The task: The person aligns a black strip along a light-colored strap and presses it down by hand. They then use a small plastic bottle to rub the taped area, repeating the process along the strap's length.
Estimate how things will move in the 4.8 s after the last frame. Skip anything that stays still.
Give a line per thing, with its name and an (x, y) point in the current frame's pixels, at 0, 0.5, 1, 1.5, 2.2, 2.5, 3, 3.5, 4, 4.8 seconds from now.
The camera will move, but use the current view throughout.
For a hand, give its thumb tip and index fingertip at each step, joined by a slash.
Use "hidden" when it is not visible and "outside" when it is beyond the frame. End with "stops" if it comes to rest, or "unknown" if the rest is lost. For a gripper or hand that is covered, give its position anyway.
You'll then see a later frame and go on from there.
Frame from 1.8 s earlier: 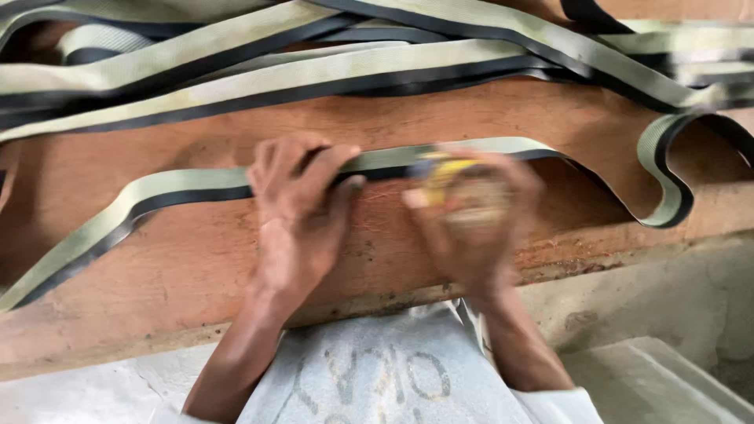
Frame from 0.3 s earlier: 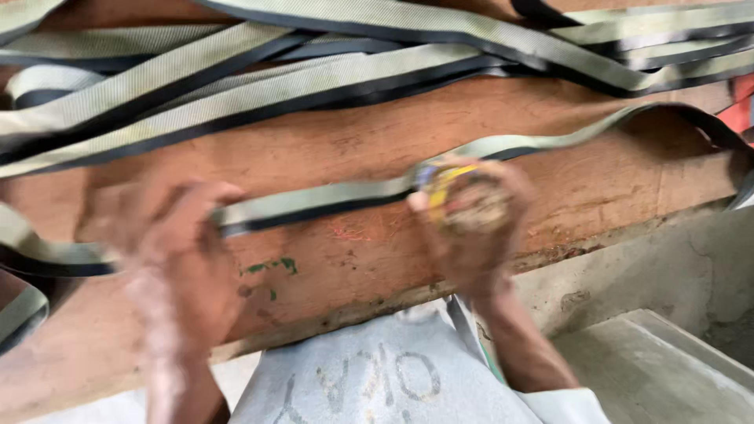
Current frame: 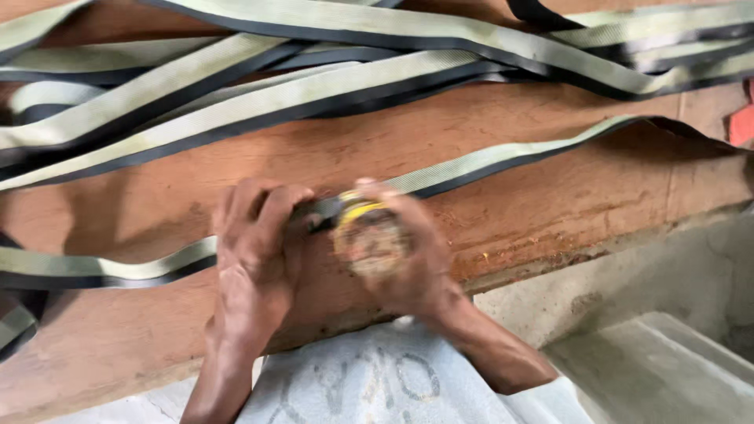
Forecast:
small bottle with yellow label and crusted top: (368, 234) (474, 198) (547, 169) (394, 216) (372, 242) (563, 133) (421, 213) (501, 195) (655, 141) (685, 150)
pale green strap with black edge and orange tip: (323, 212) (315, 202) (364, 197) (309, 222) (332, 207) (346, 198) (267, 228) (262, 224) (268, 232) (384, 214)
left hand: (301, 216)/(310, 193) (232, 215)/(257, 188) (334, 208)/(323, 199) (269, 224)/(289, 191) (292, 247)/(324, 209) (296, 223)/(323, 208) (357, 227)/(367, 192) (366, 224)/(370, 198) (373, 216)/(370, 181) (375, 236)/(374, 218)
right hand: (359, 235)/(378, 199) (425, 193)/(491, 172) (486, 158)/(559, 149) (355, 217)/(415, 179) (354, 245)/(396, 208) (506, 130)/(576, 120) (378, 223)/(440, 184) (435, 198)/(502, 169) (572, 138)/(672, 133) (478, 228)/(441, 229)

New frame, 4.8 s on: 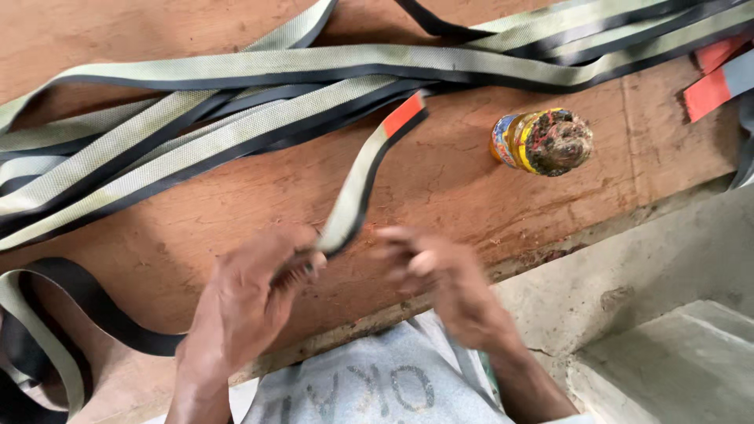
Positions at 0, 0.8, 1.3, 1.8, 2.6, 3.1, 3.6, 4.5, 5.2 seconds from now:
pale green strap with black edge and orange tip: (330, 239) (386, 146) (371, 71) (33, 123) stops
pale green strap with black backing and orange tip: hidden outside outside outside (321, 9) (148, 37) (127, 122) (234, 239) (218, 247)
left hand: (321, 262)/(317, 245) (198, 190)/(179, 142) (231, 86)/(219, 42) (257, 28)/outside (260, 45)/(281, 19) outside unknown
right hand: (423, 239)/(394, 243) outside outside (699, 90)/(751, 49) (418, 9)/outside outside (532, 141)/(383, 23) (372, 213)/(379, 187) (490, 170)/(610, 121)

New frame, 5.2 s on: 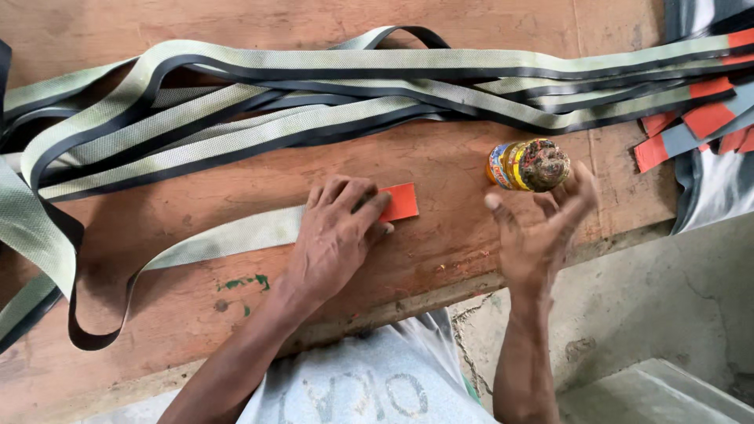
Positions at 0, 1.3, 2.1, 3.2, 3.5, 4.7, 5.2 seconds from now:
pale green strap with black backing and orange tip: (253, 233) (269, 234) (274, 230) (278, 233) (277, 233) (262, 234) (247, 235)
left hand: (385, 230)/(387, 202) (386, 229)/(388, 220) (396, 217)/(384, 219) (390, 224)/(379, 215) (389, 223)/(379, 211) (374, 224)/(360, 215) (358, 228)/(345, 222)
right hand: (485, 196)/(576, 167) (410, 223)/(423, 210) (411, 245)/(408, 219) (407, 215)/(416, 206) (408, 217)/(418, 207) (395, 229)/(385, 218) (399, 243)/(386, 221)

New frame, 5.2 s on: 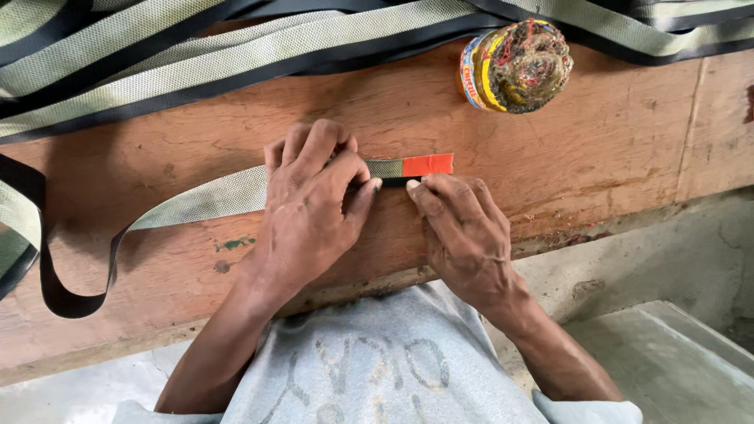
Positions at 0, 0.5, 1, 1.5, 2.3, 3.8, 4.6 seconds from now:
pale green strap with black backing and orange tip: (236, 193) (227, 193) (283, 199) (262, 204) (244, 206) (221, 224) (195, 228)
left hand: (376, 188)/(360, 181) (375, 187)/(350, 181) (424, 189)/(399, 187) (400, 193)/(389, 189) (384, 194)/(369, 186) (370, 194)/(345, 186) (343, 200)/(317, 192)
right hand: (426, 207)/(412, 181) (416, 234)/(397, 184) (463, 227)/(451, 201) (456, 227)/(437, 191) (439, 234)/(426, 212) (412, 241)/(390, 208) (394, 243)/(375, 208)

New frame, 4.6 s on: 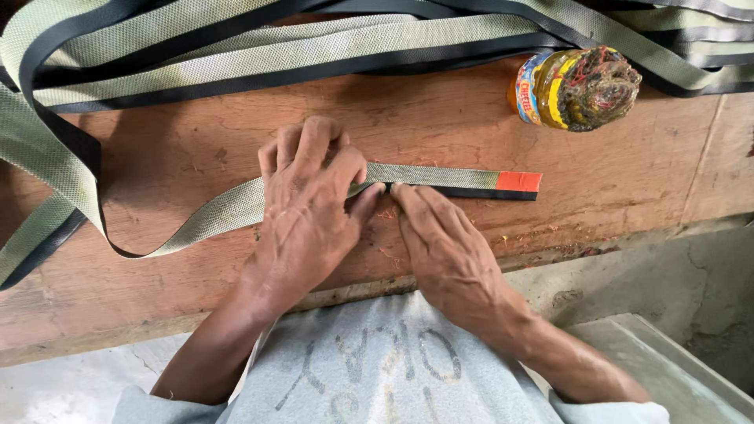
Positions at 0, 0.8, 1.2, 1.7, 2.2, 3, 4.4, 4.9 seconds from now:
pale green strap with black backing and orange tip: (233, 207) (216, 207) (197, 209) (175, 218) (176, 215) (301, 209) (277, 206) (264, 205)
left hand: (380, 193)/(358, 183) (355, 187)/(334, 183) (332, 190)/(317, 185) (317, 187)/(300, 182) (314, 185)/(294, 181) (453, 200)/(441, 193) (409, 194)/(397, 189) (403, 191)/(380, 187)
right hand: (421, 242)/(406, 206) (401, 233)/(387, 207) (401, 241)/(368, 193) (386, 239)/(348, 193) (375, 227)/(342, 183) (475, 238)/(462, 210) (460, 240)/(442, 201) (442, 240)/(424, 211)

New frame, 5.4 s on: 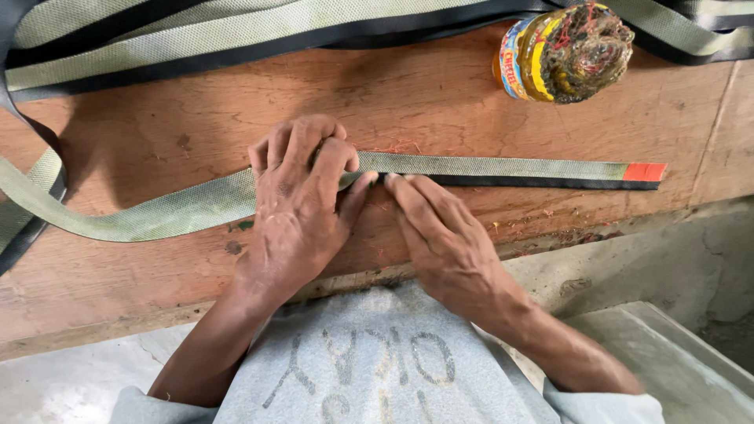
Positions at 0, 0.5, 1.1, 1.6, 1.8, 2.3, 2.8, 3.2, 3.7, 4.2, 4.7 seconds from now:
pale green strap with black backing and orange tip: (227, 199) (196, 210) (176, 210) (167, 210) (155, 208) (154, 209) (128, 206) (140, 200) (159, 198) (303, 184) (286, 181)
left hand: (372, 179)/(351, 173) (341, 185)/(328, 181) (327, 183)/(308, 178) (325, 181)/(299, 176) (304, 181)/(288, 177) (309, 179)/(282, 178) (284, 178)/(269, 173) (295, 175)/(272, 171) (308, 175)/(292, 179) (432, 196)/(444, 182) (428, 189)/(419, 184)
right hand: (415, 232)/(398, 199) (416, 235)/(382, 191) (400, 236)/(368, 183) (382, 231)/(374, 219) (388, 237)/(367, 214) (370, 227)/(344, 188) (363, 233)/(319, 186) (354, 225)/(318, 178) (528, 231)/(516, 187) (546, 197)/(547, 183) (484, 227)/(462, 191)

